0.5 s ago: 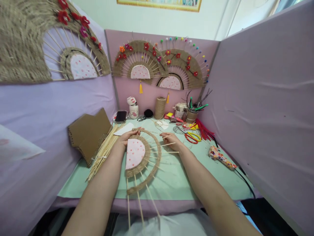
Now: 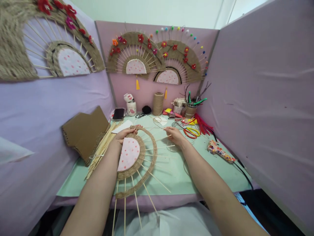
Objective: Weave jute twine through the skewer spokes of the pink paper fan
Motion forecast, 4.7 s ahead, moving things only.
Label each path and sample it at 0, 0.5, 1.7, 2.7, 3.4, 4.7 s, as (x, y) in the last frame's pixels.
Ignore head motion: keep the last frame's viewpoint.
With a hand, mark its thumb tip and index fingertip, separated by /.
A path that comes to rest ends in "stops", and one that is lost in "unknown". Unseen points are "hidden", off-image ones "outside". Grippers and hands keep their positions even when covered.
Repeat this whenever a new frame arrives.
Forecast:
pink paper fan with skewer spokes: (137, 157) (139, 156) (140, 153) (143, 149) (148, 144) (152, 131)
jute twine strand: (165, 130) (166, 129) (165, 130) (162, 137) (166, 134) (170, 129)
left hand: (135, 130)/(140, 125) (135, 130)/(140, 124) (133, 127)/(136, 121) (132, 126)/(134, 119) (134, 126)/(136, 122) (148, 129)/(151, 126)
right hand: (164, 129)/(165, 129) (167, 127)/(166, 129) (166, 129)/(166, 130) (162, 137)/(164, 138) (163, 134)/(160, 132) (169, 126)/(167, 125)

